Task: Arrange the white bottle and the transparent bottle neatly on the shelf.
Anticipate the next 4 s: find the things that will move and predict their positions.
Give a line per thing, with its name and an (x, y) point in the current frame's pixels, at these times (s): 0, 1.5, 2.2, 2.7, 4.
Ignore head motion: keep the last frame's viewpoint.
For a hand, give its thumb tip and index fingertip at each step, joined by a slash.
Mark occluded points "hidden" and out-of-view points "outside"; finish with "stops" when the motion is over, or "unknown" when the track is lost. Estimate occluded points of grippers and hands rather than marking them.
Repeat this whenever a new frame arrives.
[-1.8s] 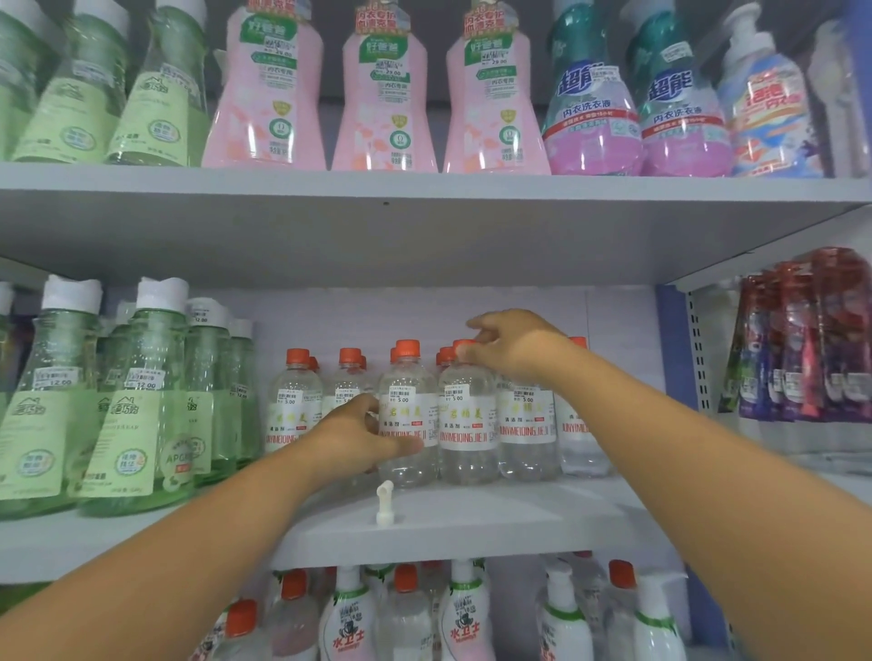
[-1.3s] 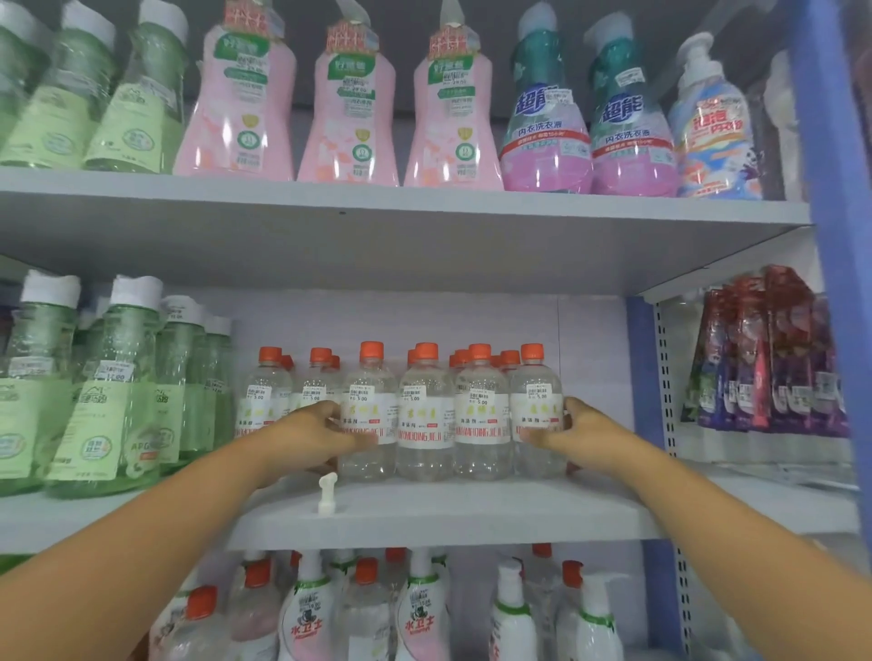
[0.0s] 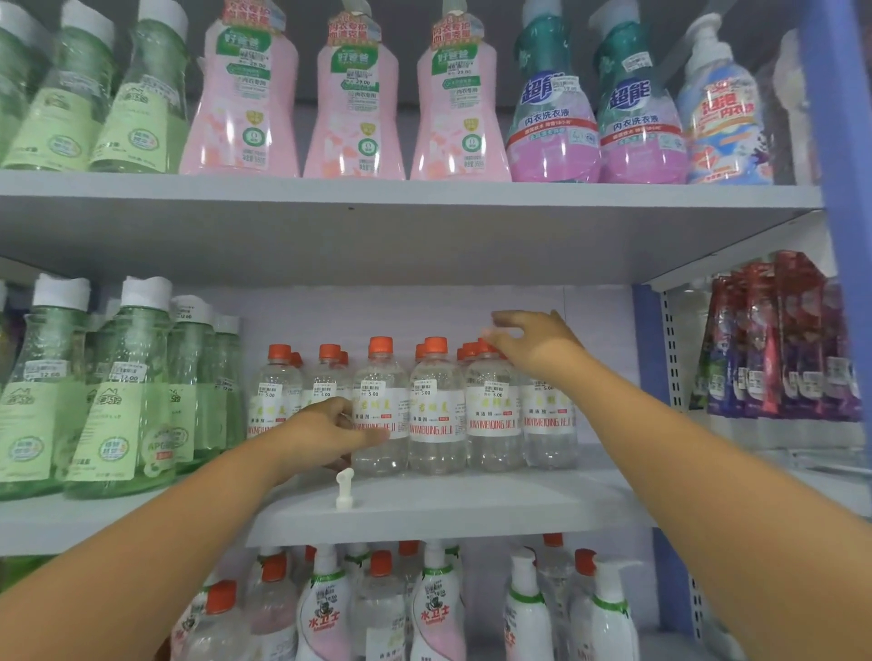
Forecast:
clear bottle with orange cap: (219, 628) outside outside outside (221, 404)
clear bottle with orange cap: (272, 611) (272, 611) (269, 594) outside (308, 389)
left hand: (388, 430)/(366, 417) outside/(224, 659) outside outside (235, 403)/(195, 389)
right hand: (486, 327)/(492, 314) outside/(296, 641) (252, 574)/(253, 587) (292, 637)/(295, 613) (263, 365)/(323, 346)

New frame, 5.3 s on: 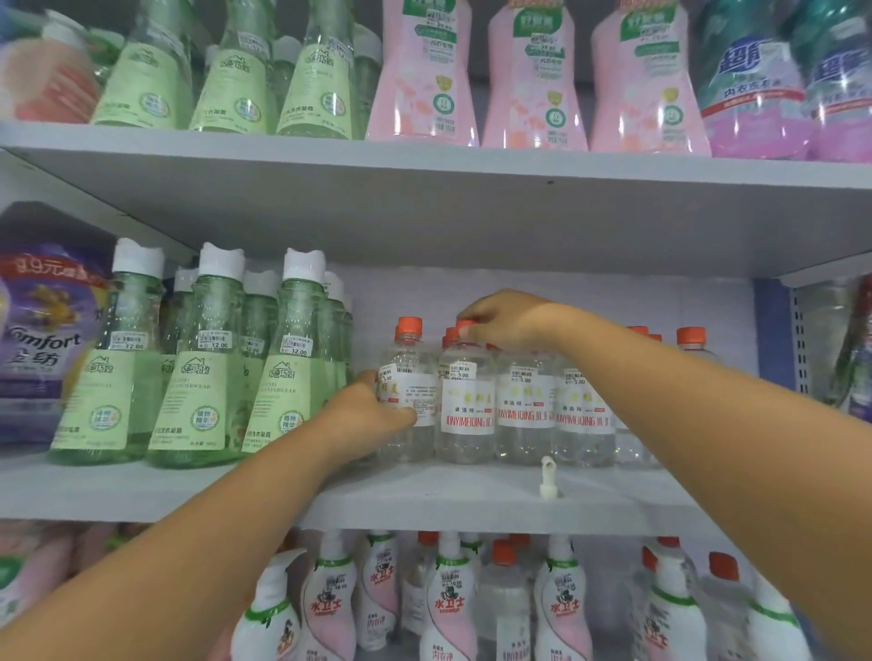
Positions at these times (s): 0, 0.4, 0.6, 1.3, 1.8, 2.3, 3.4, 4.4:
clear bottle with orange cap: (422, 583) (422, 583) (422, 583) (422, 583) (422, 583) (422, 583) (424, 571) outside
clear bottle with orange cap: (504, 604) (504, 604) (504, 604) (504, 604) (504, 604) (504, 604) (551, 658) outside
white pump bottle with pink label: (561, 604) (561, 604) (561, 604) (561, 604) (561, 604) (560, 596) (579, 602) (579, 602)
left hand: (413, 410)/(397, 386) (424, 415)/(387, 382) (428, 416)/(387, 386) (425, 414)/(388, 387) (416, 365)/(371, 330) (441, 652)/(418, 637) (451, 570)/(414, 541) outside/(481, 659)
right hand: (458, 328)/(458, 322) (453, 331)/(462, 328) (452, 331)/(463, 326) (456, 328)/(460, 326) (518, 339)/(523, 303) (530, 623)/(542, 602) outside/(559, 613) outside

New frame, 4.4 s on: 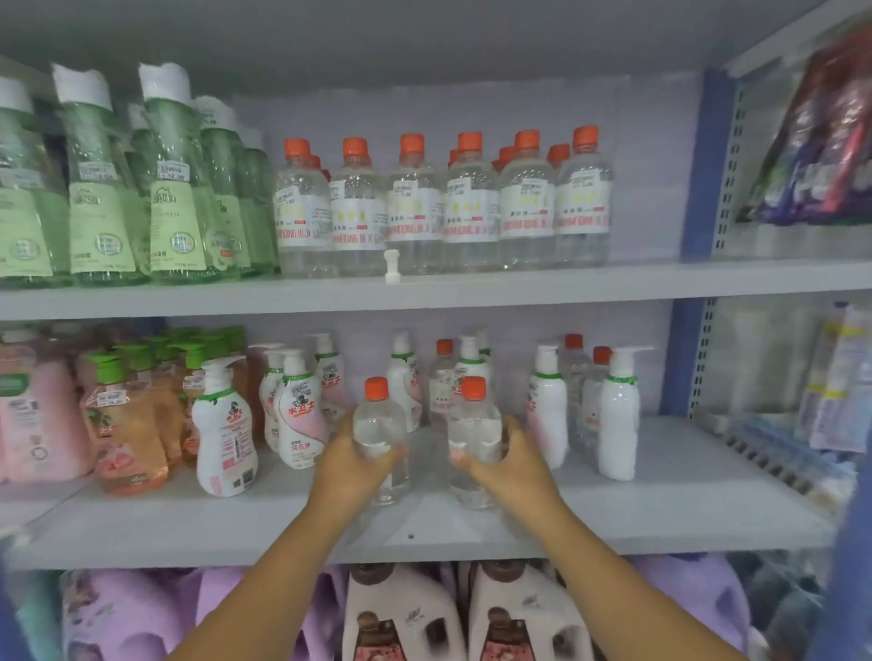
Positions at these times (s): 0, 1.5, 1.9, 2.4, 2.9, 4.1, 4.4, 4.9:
clear bottle with orange cap: (380, 442) (527, 202) (530, 200) (531, 202) stops
clear bottle with orange cap: (474, 443) (599, 197) stops
left hand: (406, 447)/(380, 414) (584, 181)/(516, 187) (554, 183)/(520, 187) (573, 211)/(518, 185) (575, 212)/(527, 190) (568, 218)/(520, 179) (572, 217)/(520, 178) (579, 221)/(530, 183)
right hand: (455, 456)/(479, 426) (583, 189)/(610, 177) (592, 193)/(617, 178) (599, 212)/(625, 180) (585, 229)/(613, 196) (600, 227)/(620, 186) stops

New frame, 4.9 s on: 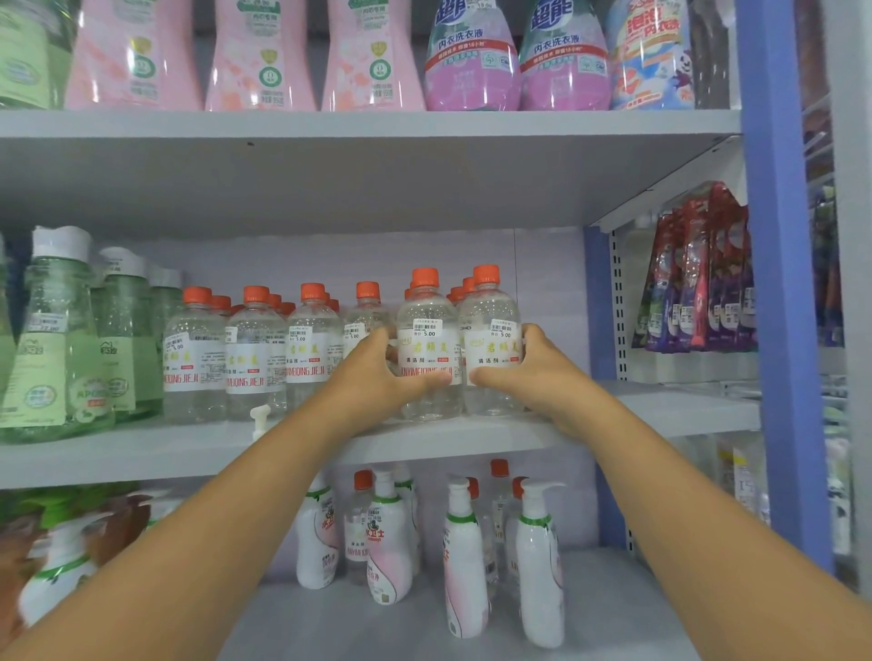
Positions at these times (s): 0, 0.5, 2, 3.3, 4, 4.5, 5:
clear bottle with orange cap: (358, 526) (358, 526) (358, 526) (365, 515) (322, 579) (376, 596) (343, 598)
white pump bottle with pink label: (387, 541) (387, 541) (380, 533) (309, 527) stops
white pump bottle with pink label: (317, 533) (317, 533) (318, 523) (249, 556) stops
white pump bottle with pink label: (407, 512) (407, 512) hidden (381, 515) (344, 516) stops
white pump bottle with pink label: (465, 560) (465, 560) (465, 560) (465, 560) (465, 560) (450, 558) (380, 548)
left hand: (452, 373)/(413, 333) (450, 370)/(416, 339) (329, 549)/(305, 535) (381, 531)/(347, 489) (335, 602)/(323, 532) (382, 623)/(364, 544) (355, 621)/(334, 550)
right hand: (470, 376)/(496, 339) (471, 375)/(496, 338) (365, 561)/(363, 553) (381, 533)/(392, 525) (366, 546)/(380, 534) (430, 571)/(457, 547) (425, 539)/(448, 510)

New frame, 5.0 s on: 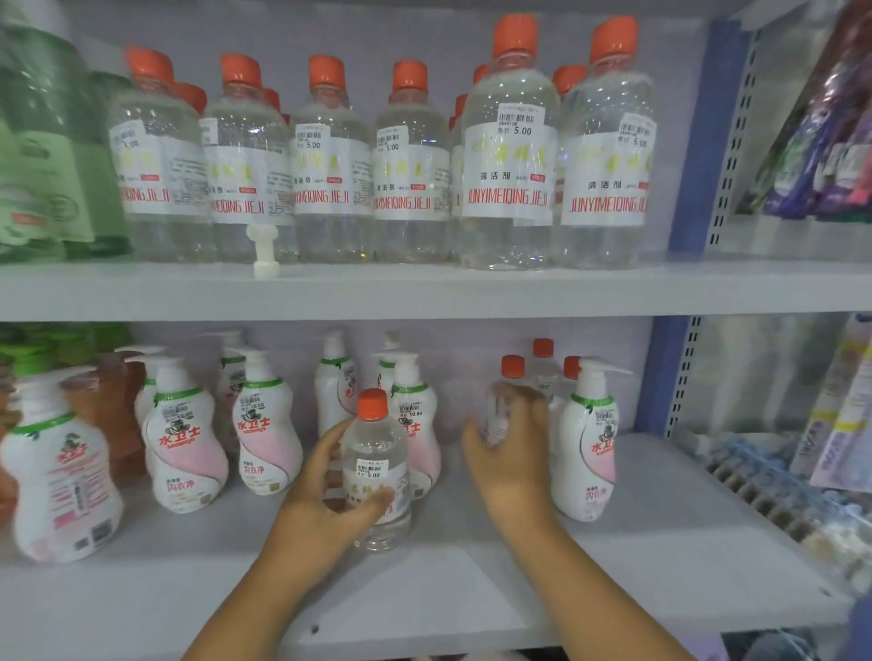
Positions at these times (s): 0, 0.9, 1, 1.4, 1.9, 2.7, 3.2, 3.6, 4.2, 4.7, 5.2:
clear bottle with orange cap: (375, 470) (353, 479) (335, 501) outside (236, 63) (308, 162) (313, 163) (321, 165) (321, 164) (323, 161) (321, 157)
clear bottle with orange cap: (511, 406) (474, 476) (465, 490) (462, 345) (407, 118) (414, 174) (419, 174) (423, 172) (418, 167) (420, 153) (420, 153)
left hand: (390, 494)/(364, 423) (371, 506)/(339, 432) (355, 533)/(320, 448) unknown
right hand: (464, 416)/(491, 387) (426, 467)/(456, 423) (413, 485)/(444, 438) (325, 315)/(411, 111) outside (357, 127)/(391, 6) (363, 14)/(410, 39) (389, 35)/(407, 44) (419, 0)/(424, 7) (597, 187)/(608, 167) (596, 192)/(629, 152)

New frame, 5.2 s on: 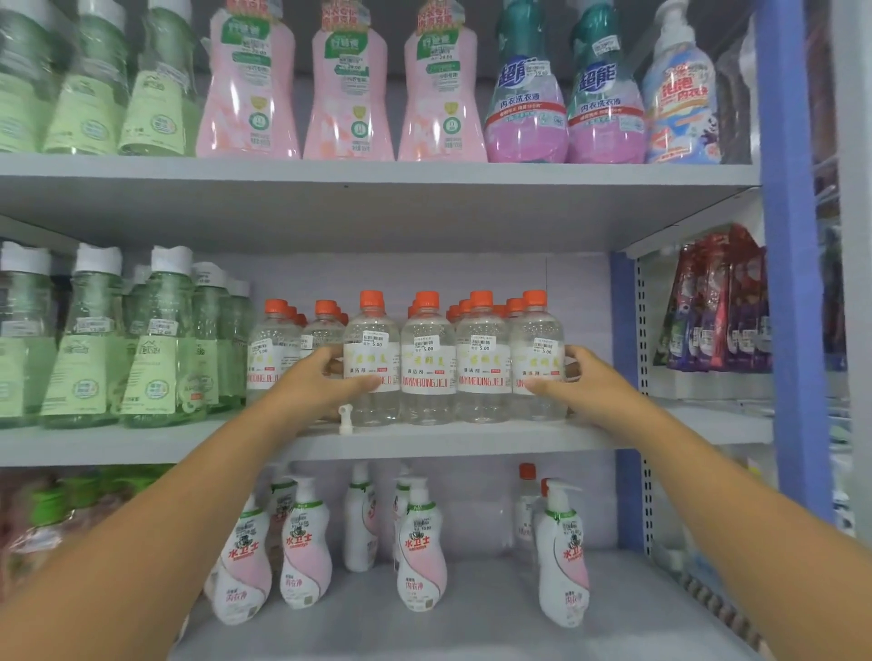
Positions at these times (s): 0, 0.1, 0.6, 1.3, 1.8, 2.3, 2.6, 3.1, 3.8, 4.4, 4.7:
clear bottle with orange cap: (542, 515) (542, 515) (542, 515) (542, 515) (550, 530) (491, 573) (476, 594) (198, 567) (211, 361) (243, 363) (246, 363)
clear bottle with orange cap: (526, 511) (526, 511) (526, 511) (526, 511) (526, 511) (536, 505) (535, 530) (409, 568) (293, 361) (304, 362) (315, 364)
white pump bottle with pink label: (563, 557) (563, 557) (563, 557) (462, 510) (469, 527) stops
left hand: (380, 376)/(360, 354) (383, 377)/(363, 362) (399, 548)/(397, 535) (488, 537)/(483, 520) (579, 559)/(546, 528) (511, 596)/(476, 562) (498, 617)/(456, 576) (247, 642)/(243, 504) (237, 370)/(225, 358) (265, 364)/(252, 358) (261, 377)/(244, 355)
right hand: (527, 379)/(549, 349) (527, 382)/(542, 357) (548, 558)/(585, 536) (474, 567)/(471, 560) (574, 526)/(575, 523) (528, 524)/(540, 513) (525, 549)/(538, 531) (391, 618)/(384, 528) (253, 372)/(312, 335) (267, 340)/(315, 284) (297, 289)/(312, 289)

